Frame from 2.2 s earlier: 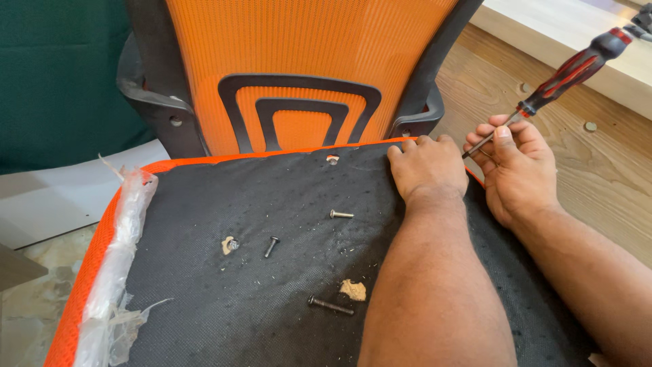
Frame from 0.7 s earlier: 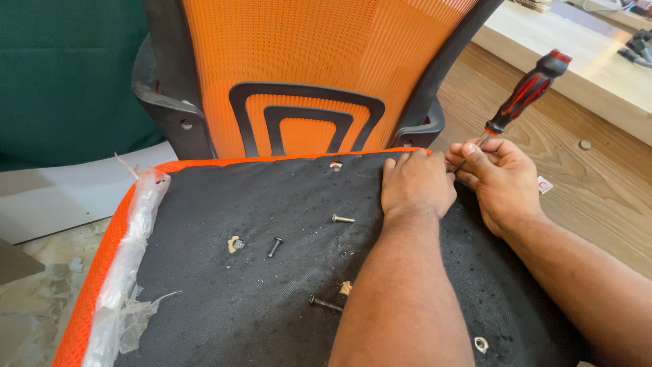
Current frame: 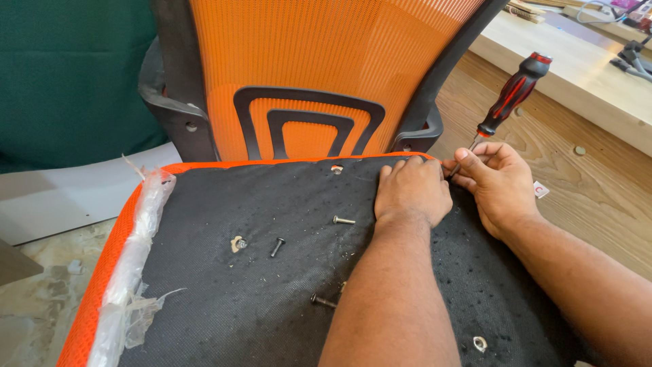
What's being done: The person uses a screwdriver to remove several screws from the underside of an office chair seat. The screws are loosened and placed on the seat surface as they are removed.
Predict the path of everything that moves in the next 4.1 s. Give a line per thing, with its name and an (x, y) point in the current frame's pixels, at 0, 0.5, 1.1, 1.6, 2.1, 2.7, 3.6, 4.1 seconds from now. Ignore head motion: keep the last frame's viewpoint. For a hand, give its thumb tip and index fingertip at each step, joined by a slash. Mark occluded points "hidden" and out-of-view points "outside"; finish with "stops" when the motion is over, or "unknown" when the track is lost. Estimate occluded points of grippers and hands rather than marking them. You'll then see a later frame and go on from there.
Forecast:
red and black screwdriver: (503, 107) (495, 105) (496, 108) (491, 106) (485, 107) (488, 107) (500, 110) (490, 106)
right hand: (465, 152)/(474, 151) (469, 150)/(464, 148) (463, 152)/(459, 147) (459, 150)/(451, 149) (458, 151)/(458, 148) (460, 151)/(461, 147) (462, 153)/(462, 149) (464, 152)/(454, 151)

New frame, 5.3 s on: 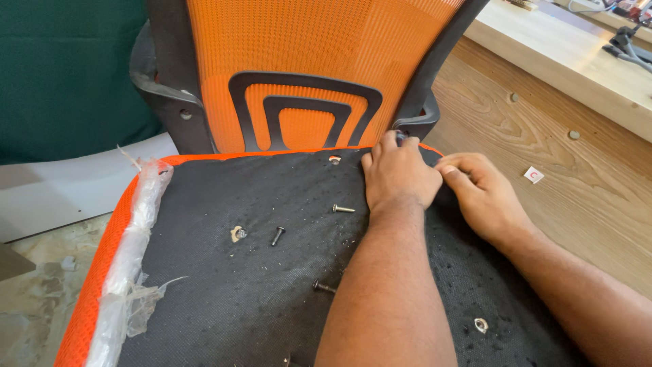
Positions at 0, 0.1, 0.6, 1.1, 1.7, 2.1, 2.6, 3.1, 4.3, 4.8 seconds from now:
red and black screwdriver: (401, 140) (408, 142) (410, 146) (410, 147) (408, 146) (407, 144) (408, 145) (399, 142) (426, 195) (432, 187)
orange seat cushion with black underside: (322, 272) (322, 272) (322, 273) (322, 271) (320, 269) (325, 266) (327, 265) (320, 263) (326, 312) (314, 304)
black screw with washer: (443, 170) (442, 170) (442, 170) (442, 173) (441, 171) (443, 169) (444, 168) (437, 165) (448, 196) (444, 182)
left hand: (431, 168)/(412, 133) (438, 178)/(421, 149) (440, 182)/(426, 159) (433, 178)/(423, 156) (418, 180)/(418, 164) (416, 181)/(416, 167) (416, 183)/(416, 169) (406, 182)/(409, 167) (427, 231)/(418, 204) (427, 227)/(417, 200)
right hand: (449, 171)/(443, 168) (451, 182)/(462, 166) (444, 185)/(442, 159) (442, 179)/(436, 166) (445, 180)/(448, 170) (447, 177)/(442, 168) (453, 177)/(458, 161) (440, 174)/(438, 161) (452, 206)/(442, 183) (450, 195)/(440, 170)

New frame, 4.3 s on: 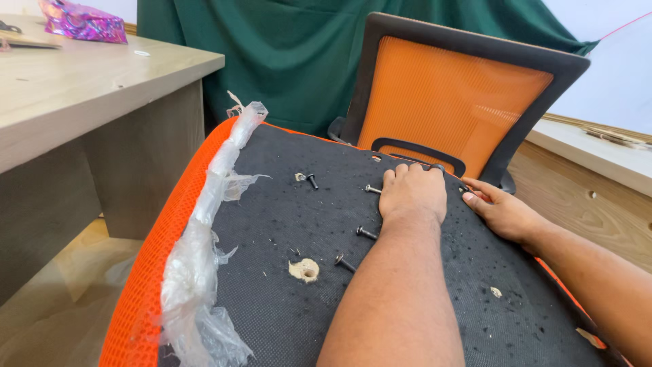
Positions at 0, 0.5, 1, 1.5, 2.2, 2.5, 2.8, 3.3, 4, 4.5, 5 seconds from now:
red and black screwdriver: (436, 168) (436, 155) (433, 145) (430, 135) (429, 138) (429, 140) (424, 143) (429, 148) (427, 153) stops
orange seat cushion with black underside: (357, 255) (347, 238) (337, 225) (338, 215) (345, 212) (346, 212) (345, 216) (351, 224) (360, 217) (363, 217) (366, 217)
black screw with washer: (464, 190) (457, 175) (445, 165) (445, 141) (438, 141) (441, 142) (441, 143) (449, 148) stops
left hand: (435, 192)/(432, 179) (432, 181)/(428, 169) (418, 176)/(418, 163) (419, 160)/(416, 146) (415, 160)/(413, 150) (412, 163)/(411, 150) (412, 162)/(411, 152) (417, 173)/(418, 160) (416, 178)/(412, 164) (419, 180)/(415, 167) (419, 183)/(418, 169)
right hand: (467, 197)/(463, 186) (463, 184)/(459, 173) (456, 175)/(449, 167) (444, 154)/(443, 151) (436, 147)/(432, 138) (437, 148)/(436, 138) (436, 151)/(444, 136) (440, 156)/(440, 143) (439, 153)/(452, 131) (442, 157)/(441, 149) (442, 158)/(456, 148)

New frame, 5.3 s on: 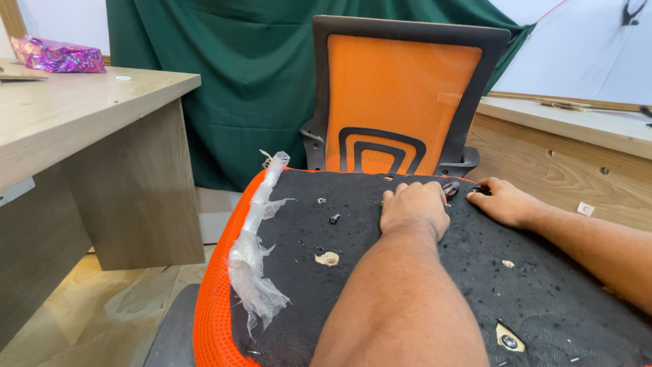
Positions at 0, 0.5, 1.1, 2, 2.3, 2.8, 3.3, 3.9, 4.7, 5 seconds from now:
red and black screwdriver: (448, 190) (447, 192) (446, 191) (447, 193) (447, 194) (448, 194) (451, 193) (448, 194) (412, 200) (418, 206)
orange seat cushion with black underside: (395, 257) (398, 262) (398, 260) (396, 258) (396, 261) (395, 262) (397, 261) (408, 258) (417, 250) (420, 250)
left hand: (438, 216)/(439, 203) (436, 217)/(439, 204) (437, 215)/(436, 203) (437, 216)/(433, 203) (437, 217)/(435, 204) (436, 219)/(435, 205) (438, 215)/(437, 200) (428, 202)/(423, 189) (402, 221)/(384, 218) (411, 220)/(388, 218)
right hand: (470, 195)/(483, 185) (468, 198)/(480, 186) (469, 197)/(473, 179) (473, 189)/(476, 188) (476, 190)/(470, 190) (477, 190)/(482, 190) (478, 190)/(474, 191) (489, 193)/(491, 194) (510, 193)/(505, 200) (517, 196)/(510, 190)

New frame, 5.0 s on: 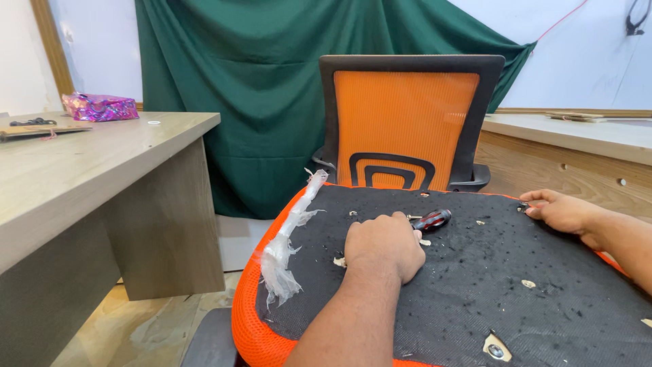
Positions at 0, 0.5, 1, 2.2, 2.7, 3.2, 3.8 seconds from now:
red and black screwdriver: (424, 223) (438, 233) (420, 219) (401, 217) (392, 213) (376, 211) (358, 192)
orange seat cushion with black underside: (433, 267) (446, 267) (440, 252) (428, 255) (418, 261) stops
left hand: (418, 237)/(397, 236) (432, 246)/(410, 244) (414, 231)/(397, 227) (400, 226)/(382, 224) (386, 221)/(371, 217) (372, 219)/(356, 218) (350, 204)/(330, 203)
right hand: (529, 211)/(521, 206) (532, 210)/(528, 218) (551, 217)/(554, 233) (520, 195)/(547, 211) (516, 231)/(558, 256) (494, 208)/(507, 236) (480, 222)/(486, 216)

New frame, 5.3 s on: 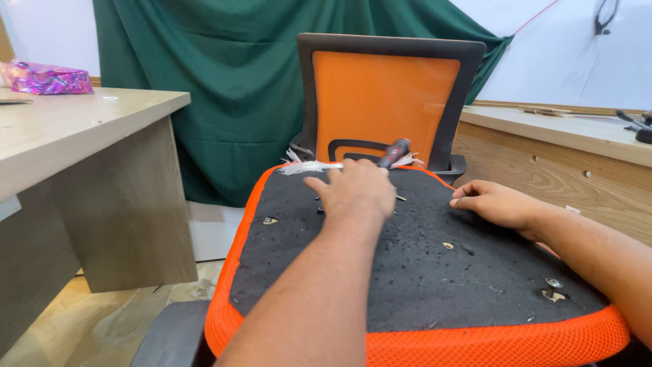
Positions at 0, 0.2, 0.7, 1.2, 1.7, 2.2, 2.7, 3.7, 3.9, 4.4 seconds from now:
red and black screwdriver: (388, 160) (433, 179) (478, 179) (488, 194) (471, 206) (465, 202) (472, 177) (490, 182) (489, 179) (492, 175)
orange seat cushion with black underside: (392, 245) (389, 240) (389, 240) (389, 240) (394, 241) (368, 230) stops
black screw with washer: (552, 286) (552, 286) (552, 286) (552, 286) (552, 286) (552, 286) (552, 286) (503, 297) (494, 298) (496, 297)
left hand: (379, 176)/(362, 172) (427, 194)/(411, 198) (514, 252)/(488, 251) (433, 227)/(425, 225) (278, 206)/(245, 226) (280, 185)/(245, 183) (483, 232)/(453, 237) (522, 293)/(486, 285) (513, 288)/(488, 282) (522, 283)/(494, 279)
right hand: (453, 204)/(453, 203) (471, 165)/(445, 176) (480, 137)/(462, 145) (487, 155)/(473, 171) (450, 178)/(447, 183) (451, 165)/(447, 180) (486, 134)/(467, 149) (509, 125)/(473, 131) (509, 116)/(471, 119) (506, 114)/(463, 118)

